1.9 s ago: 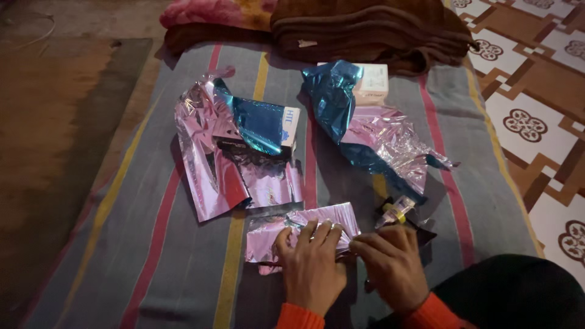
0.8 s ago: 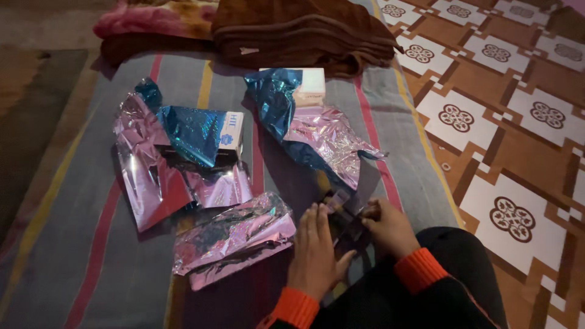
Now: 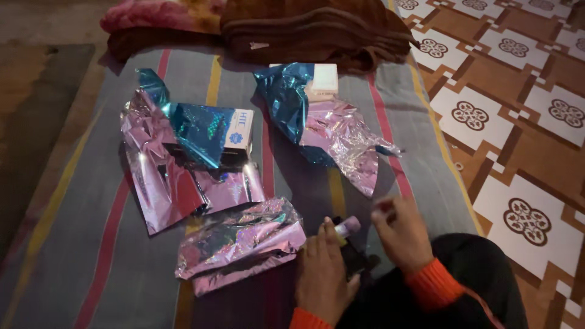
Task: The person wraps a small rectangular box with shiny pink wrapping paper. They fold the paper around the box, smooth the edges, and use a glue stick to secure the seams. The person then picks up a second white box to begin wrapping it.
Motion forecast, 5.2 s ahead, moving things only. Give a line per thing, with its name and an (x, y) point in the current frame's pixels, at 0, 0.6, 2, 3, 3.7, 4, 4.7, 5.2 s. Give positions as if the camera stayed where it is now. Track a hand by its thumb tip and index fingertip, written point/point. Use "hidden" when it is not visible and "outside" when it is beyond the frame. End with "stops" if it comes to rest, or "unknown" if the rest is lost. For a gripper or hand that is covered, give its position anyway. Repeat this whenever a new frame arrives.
left hand: (357, 278)/(325, 220) (360, 277)/(325, 223) (356, 263)/(307, 220) (346, 252)/(346, 244) (346, 252)/(346, 244) (342, 255)/(343, 245) (350, 251)/(349, 241) (355, 257)/(356, 247)
right hand: (375, 216)/(380, 206) (353, 255)/(357, 253) (354, 254)/(357, 265) (350, 255)/(356, 267) (353, 255)/(356, 262) (353, 255)/(358, 261) (366, 243)/(358, 249) (369, 242)/(364, 250)

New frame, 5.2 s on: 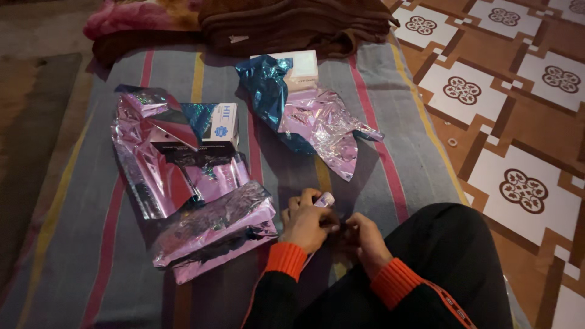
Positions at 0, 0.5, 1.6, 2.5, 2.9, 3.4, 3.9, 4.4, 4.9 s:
black tape dispenser with glue bottle through the roll: (333, 219) (334, 220) (324, 218) (346, 206) stops
left hand: (335, 232)/(335, 223) (333, 233)/(338, 214) (342, 252)/(307, 221) (195, 243)/(158, 207) (247, 215)/(241, 195) (232, 208)/(227, 202) (245, 213)/(241, 207) (209, 219)/(195, 185) (139, 251)/(143, 201)
right hand: (351, 218)/(347, 226) (350, 215)/(348, 226) (324, 230)/(340, 190) (277, 210)/(270, 180) (264, 226)/(257, 199) (251, 257)/(264, 194) (269, 210)/(283, 167) (259, 189)/(253, 145) (263, 180)/(263, 150)

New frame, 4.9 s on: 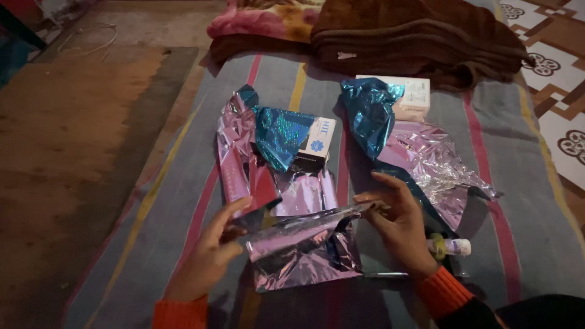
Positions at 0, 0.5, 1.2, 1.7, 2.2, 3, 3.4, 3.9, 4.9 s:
left hand: (240, 248)/(252, 200) (257, 233)/(259, 215) (247, 227)/(260, 223) (258, 232)/(257, 220) (261, 258)/(258, 247) (288, 284)/(268, 256) (284, 274)/(265, 253) (315, 280)/(289, 227) (332, 261)/(343, 241)
right hand: (367, 209)/(374, 177) (357, 222)/(362, 183) (366, 224)/(363, 190) (367, 228)/(369, 186) (371, 240)/(368, 207) (367, 272)/(373, 221) (365, 260)/(369, 224) (364, 261)/(369, 225) (369, 263)/(372, 229)

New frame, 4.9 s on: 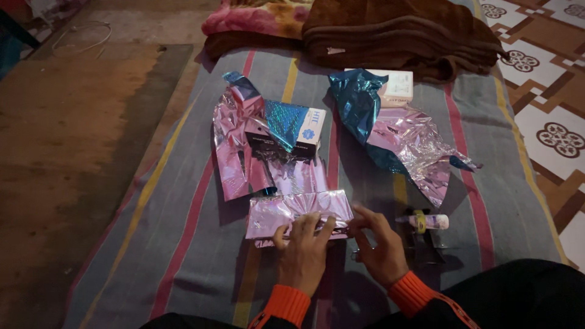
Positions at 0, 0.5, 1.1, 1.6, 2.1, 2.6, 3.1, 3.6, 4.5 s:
small box wrapped in shiny pink paper: (300, 217) (298, 215) (300, 216) (298, 214) (294, 229) (315, 251) stops
left hand: (321, 235)/(331, 216) (319, 238)/(330, 225) (326, 238)/(333, 234) (317, 238)/(330, 228) (332, 240)/(329, 228) (362, 278)/(347, 222) (359, 278)/(349, 230) (360, 279)/(355, 234) (362, 281)/(353, 235)
right hand: (354, 235)/(356, 204) (354, 247)/(353, 218) (352, 242)/(357, 212) (348, 248)/(352, 215) (349, 254)/(353, 228) (366, 273)/(382, 215) (366, 277)/(366, 226) (369, 265)/(376, 229) (391, 241)/(393, 238)

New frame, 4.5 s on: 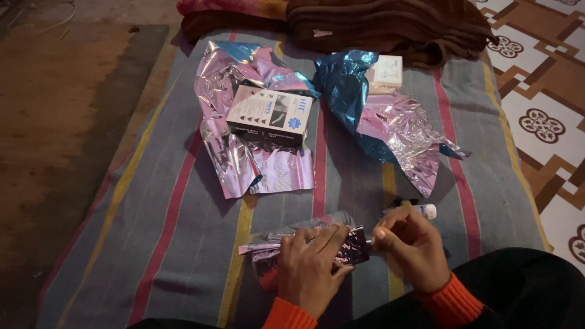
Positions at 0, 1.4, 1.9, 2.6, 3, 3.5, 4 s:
small box wrapped in shiny pink paper: (306, 247) (310, 242) (310, 243) (309, 241) (312, 240) (313, 238) (315, 235)
left hand: (351, 272)/(343, 226) (348, 260)/(357, 234) (349, 261)/(357, 234) (350, 263)/(362, 238) (354, 262)/(363, 238) (353, 253)/(358, 233) (356, 253)/(358, 226)
right hand: (382, 231)/(384, 228) (387, 230)/(382, 228) (382, 229)/(375, 226) (370, 230)/(365, 227) (369, 230)/(364, 226) (371, 233)/(381, 218) (381, 238)/(393, 221)

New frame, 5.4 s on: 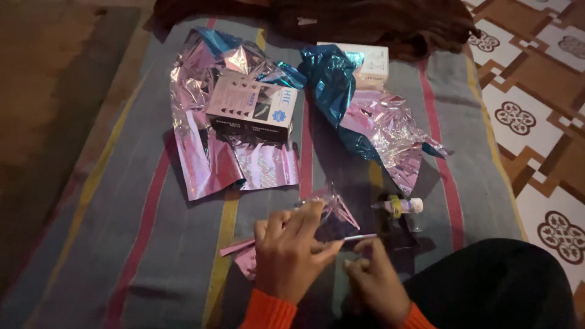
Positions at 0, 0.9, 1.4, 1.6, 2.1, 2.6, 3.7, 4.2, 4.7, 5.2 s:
small box wrapped in shiny pink paper: (294, 236) (302, 238) (297, 233) (294, 235) (295, 225) (293, 222) (294, 216) (295, 215) (292, 218) (295, 222)
left hand: (338, 243)/(320, 203) (346, 257)/(341, 216) (341, 277)/(332, 238) (235, 261)/(223, 242) (259, 244)/(258, 258) (258, 247)/(259, 254) (245, 249)/(254, 252) (248, 245)/(239, 245) (249, 247)/(240, 251) (250, 250)/(245, 250)
right hand: (345, 264)/(355, 251) (358, 230)/(357, 217) (341, 270)/(356, 199) (341, 258)/(350, 190) (335, 234)/(353, 185) (330, 229)/(350, 180) (275, 258)/(284, 228) (265, 283)/(264, 248) (277, 271)/(267, 242) (284, 269)/(275, 258)

